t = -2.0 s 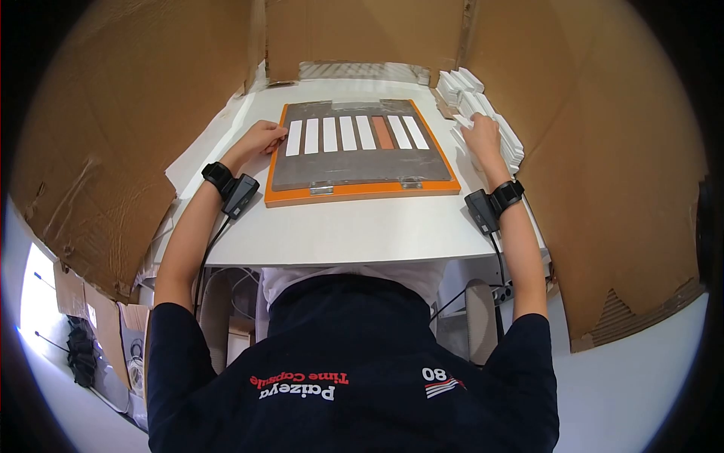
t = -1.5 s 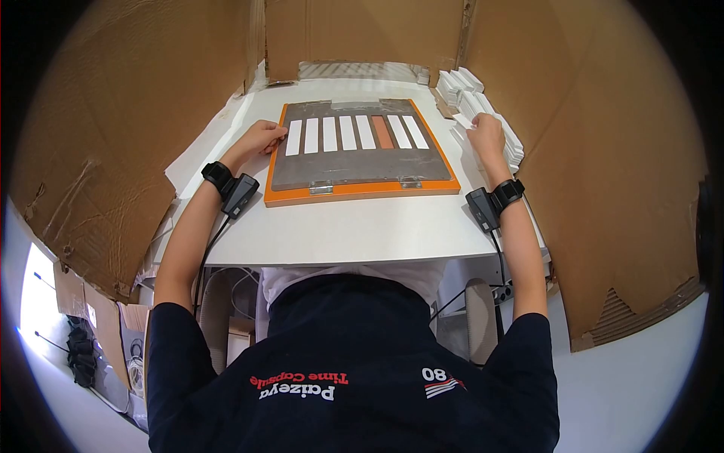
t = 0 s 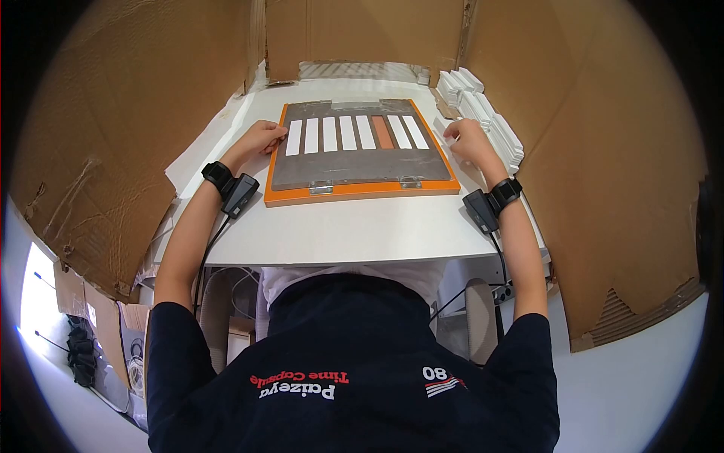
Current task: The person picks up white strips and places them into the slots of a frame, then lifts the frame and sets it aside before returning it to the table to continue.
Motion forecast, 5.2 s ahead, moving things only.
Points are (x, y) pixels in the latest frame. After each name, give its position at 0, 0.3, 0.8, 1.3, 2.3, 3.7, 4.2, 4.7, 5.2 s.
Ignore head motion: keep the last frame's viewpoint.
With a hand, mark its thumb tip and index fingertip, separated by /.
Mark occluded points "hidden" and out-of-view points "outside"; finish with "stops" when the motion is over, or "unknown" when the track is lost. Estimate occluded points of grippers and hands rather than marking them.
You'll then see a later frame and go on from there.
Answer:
white strip: (442, 123) (443, 124) (441, 124) (441, 122) (422, 114) (388, 124) (398, 114) (384, 115) (385, 124)
right hand: (457, 144)/(448, 137) (458, 143)/(449, 137) (456, 146)/(448, 138) (455, 146)/(448, 137) (430, 136)/(424, 121) (404, 144)/(395, 132) (407, 140)/(400, 133) (395, 129)/(388, 124) (397, 139)/(392, 135)

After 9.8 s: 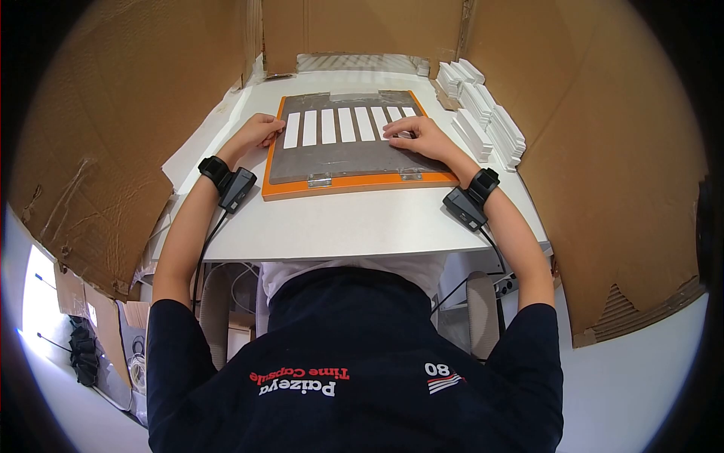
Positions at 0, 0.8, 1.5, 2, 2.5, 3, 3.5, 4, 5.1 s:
right hand: (392, 142)/(387, 134) (419, 124)/(421, 114) (420, 126)/(421, 118) stops

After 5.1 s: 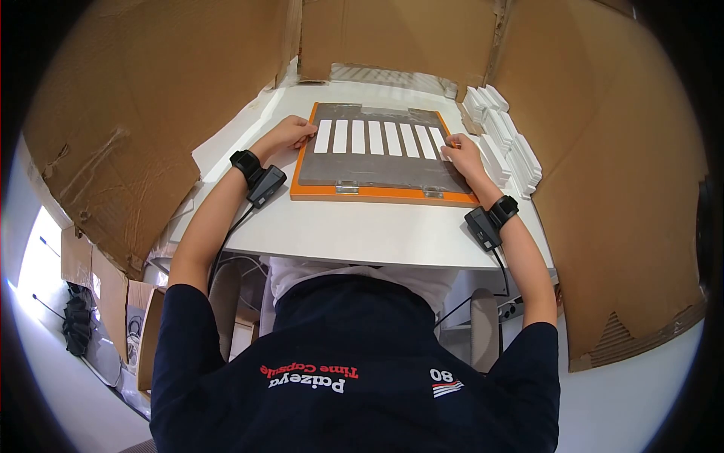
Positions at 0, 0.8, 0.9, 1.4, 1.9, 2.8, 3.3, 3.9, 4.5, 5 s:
left hand: (317, 128)/(311, 139) (317, 128)/(312, 139) (317, 128)/(312, 139) (317, 128)/(312, 138) (316, 128)/(311, 139) (318, 127)/(312, 139) (318, 127)/(312, 138) (317, 127)/(312, 139) (328, 133)/(312, 139) (342, 198)/(345, 178)
right hand: (443, 149)/(448, 141) (444, 149)/(449, 142) (444, 148)/(449, 141) (444, 147)/(446, 143) (443, 147)/(445, 147) (445, 148)/(445, 147) (445, 149)/(445, 147) (444, 149)/(445, 147) (438, 150)/(447, 144) (427, 203)/(438, 188)

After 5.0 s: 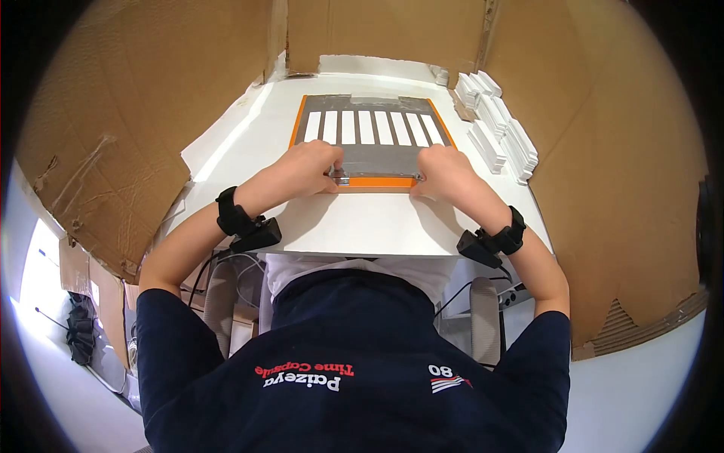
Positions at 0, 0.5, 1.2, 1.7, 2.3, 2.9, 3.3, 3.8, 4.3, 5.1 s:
orange and gray slotted frame: (374, 138) (374, 118) (376, 97) (378, 75) hidden hidden hidden hidden hidden hidden
orange and gray slotted frame: hidden hidden (233, 125) (233, 125) (254, 127) (255, 141) (285, 156) (284, 166) (321, 174) (375, 151)
left hand: (332, 191)/(334, 169) (334, 151)/(338, 138) (377, 142)/(369, 130) (374, 104)/(369, 102) (321, 106)/(318, 100) (346, 112)/(335, 108) (374, 153)/(368, 142) (257, 115)/(255, 111) (317, 120)/(319, 113) (387, 104)/(384, 92)
right hand: (419, 192)/(431, 176) (412, 152)/(412, 149) (395, 131)/(413, 135) (398, 123)/(401, 108) (408, 158)/(403, 139) (413, 157)/(409, 147) (414, 157)/(411, 149) (414, 154)/(411, 148) (417, 141)/(417, 139) (466, 109)/(467, 112)

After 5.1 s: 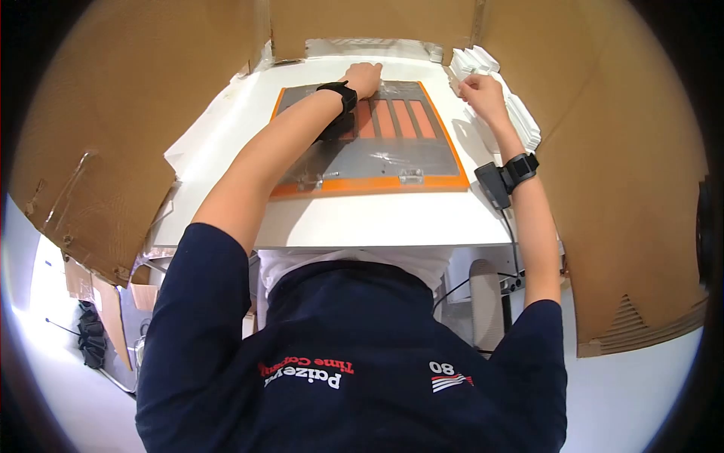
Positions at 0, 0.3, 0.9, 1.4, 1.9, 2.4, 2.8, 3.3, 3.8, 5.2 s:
white strip: hidden hidden hidden hidden (479, 98) (478, 100) (477, 99) (455, 85) stops
left hand: (376, 84)/(372, 72) (346, 86)/(344, 82) (289, 109)/(286, 102) stops
right hand: (460, 85)/(462, 87) (476, 94)/(476, 92) (488, 105)/(489, 101) (492, 107)/(490, 105) (488, 106)/(491, 100) (485, 107)/(495, 90) (487, 101)/(498, 80) (462, 115)/(453, 96) (459, 129)/(458, 122) (458, 123)/(455, 114)

